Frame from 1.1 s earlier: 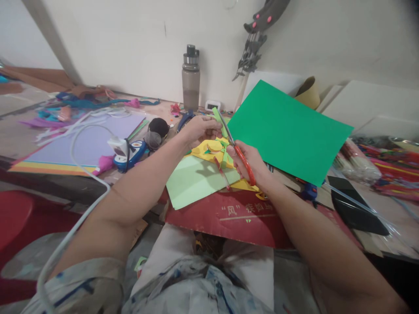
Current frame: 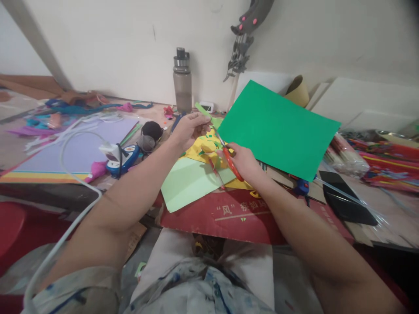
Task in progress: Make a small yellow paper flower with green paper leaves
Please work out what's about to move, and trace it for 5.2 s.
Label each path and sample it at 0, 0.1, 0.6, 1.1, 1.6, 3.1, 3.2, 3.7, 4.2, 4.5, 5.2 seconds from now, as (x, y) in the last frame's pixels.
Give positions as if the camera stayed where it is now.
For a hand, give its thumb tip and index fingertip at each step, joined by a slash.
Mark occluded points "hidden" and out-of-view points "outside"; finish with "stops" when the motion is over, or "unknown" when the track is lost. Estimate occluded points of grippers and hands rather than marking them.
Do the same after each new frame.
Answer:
red-handled scissors: (225, 149) (234, 139) (249, 127) (242, 132) (246, 130) (231, 141) (231, 142) (230, 147) stops
light green paper strip: (208, 117) (210, 117) (223, 135) (225, 137) (224, 132) (218, 132) (219, 133) stops
left hand: (212, 119)/(206, 121) (214, 120)/(207, 123) (227, 137)/(218, 140) (228, 134)/(219, 139) (220, 114)/(217, 128) (215, 123)/(211, 126) (216, 125)/(211, 127) stops
right hand: (215, 150)/(223, 152) (220, 142)/(225, 141) (228, 135)/(238, 126) (225, 138)/(235, 130) (225, 139)/(238, 130) (221, 153)/(222, 146) (221, 152)/(224, 148) (218, 152)/(223, 153) stops

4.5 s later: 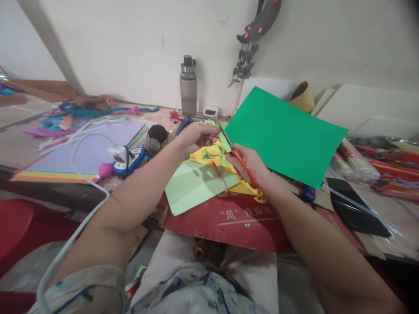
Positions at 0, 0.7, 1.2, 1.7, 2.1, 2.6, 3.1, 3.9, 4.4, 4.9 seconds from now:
red-handled scissors: (233, 151) (232, 150) (233, 151) (233, 150) (250, 134) (260, 130) (243, 140) (250, 135) (236, 146) (236, 145)
light green paper strip: (223, 140) (223, 140) (223, 140) (223, 140) (227, 130) (232, 138) (231, 150) (232, 140) (222, 126) (218, 139)
left hand: (222, 130)/(216, 132) (221, 131)/(216, 133) (221, 132)/(217, 133) (221, 131)/(215, 133) (219, 123)/(216, 125) (228, 133)/(224, 134) (228, 153)/(227, 155) (228, 144)/(226, 144) (227, 123)/(219, 129) (221, 126)/(216, 129)
right hand: (222, 155)/(227, 158) (220, 155)/(230, 158) (223, 156)/(231, 159) (222, 156)/(230, 160) (233, 138)/(238, 136) (236, 140)/(246, 132) (232, 154)/(234, 141) (235, 142)/(238, 135) (225, 148)/(229, 152) (223, 149)/(226, 148)

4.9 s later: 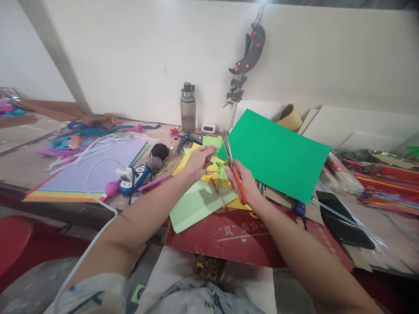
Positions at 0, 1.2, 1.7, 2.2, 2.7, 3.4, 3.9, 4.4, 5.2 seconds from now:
red-handled scissors: (232, 167) (227, 168) (227, 168) (227, 168) (231, 169) (224, 176) stops
light green paper strip: (217, 159) (213, 156) (213, 155) (211, 150) (206, 148) (199, 149) (199, 150) hidden hidden
large dark green paper sheet: (275, 154) (275, 154) (275, 154) (275, 154) (275, 154) (275, 154) (270, 153) (279, 144) (102, 69)
left hand: (219, 148)/(215, 150) (208, 151)/(203, 152) (209, 151)/(206, 151) (209, 151)/(204, 151) (207, 149)/(202, 150) (205, 146)/(202, 147) (208, 147)/(203, 148) (209, 149)/(205, 151) unknown
right hand: (221, 168)/(224, 167) (219, 175)/(223, 178) (218, 174)/(225, 178) (219, 173)/(224, 178) (221, 171)/(226, 178) (228, 173)/(231, 165) (301, 155)/(326, 151) (308, 145)/(305, 137) (166, 88)/(163, 80)

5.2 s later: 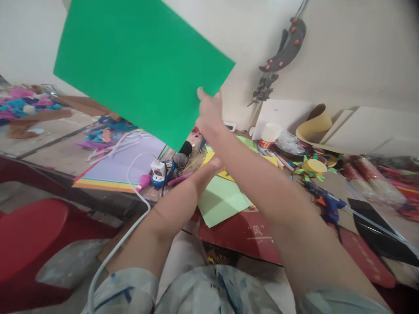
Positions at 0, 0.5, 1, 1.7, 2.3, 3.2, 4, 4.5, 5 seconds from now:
light green paper strip: hidden hidden hidden (251, 155) (255, 156) (257, 157) (256, 155) (256, 156) (260, 151)
large dark green paper sheet: (141, 65) (138, 110) (136, 143) stops

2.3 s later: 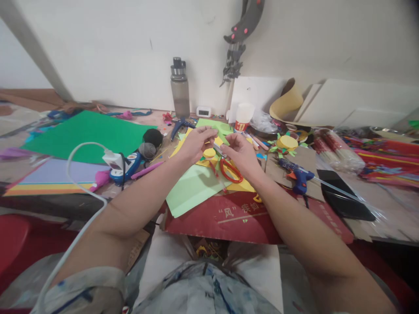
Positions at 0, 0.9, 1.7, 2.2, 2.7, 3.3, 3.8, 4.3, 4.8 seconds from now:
light green paper strip: (222, 138) (225, 139) (224, 137) (223, 137) (226, 131) (224, 140) (223, 141) (223, 139) (211, 128)
left hand: (221, 130)/(213, 135) (228, 137)/(218, 142) (223, 132)/(217, 139) (224, 135)/(218, 139) (226, 130)/(222, 135) (229, 134)/(218, 142) (228, 137)/(221, 142) (227, 135)/(220, 140) (215, 127)/(210, 132)
right hand: (220, 145)/(226, 143) (225, 142)/(227, 147) (231, 134)/(228, 143) (225, 143)/(228, 150) (227, 139)/(232, 146) (223, 142)/(225, 149) (221, 144)/(226, 152) (221, 144)/(226, 152) (230, 169)/(230, 160)

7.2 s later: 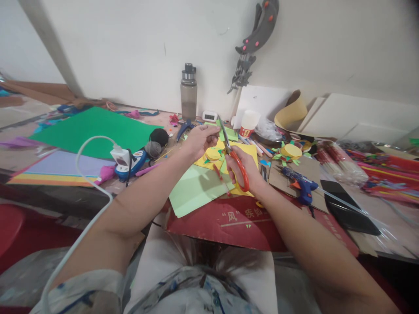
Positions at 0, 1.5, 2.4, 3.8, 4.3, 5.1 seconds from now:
light green paper strip: (221, 135) (215, 125) stops
left hand: (223, 127)/(216, 132) (216, 118)/(209, 125) stops

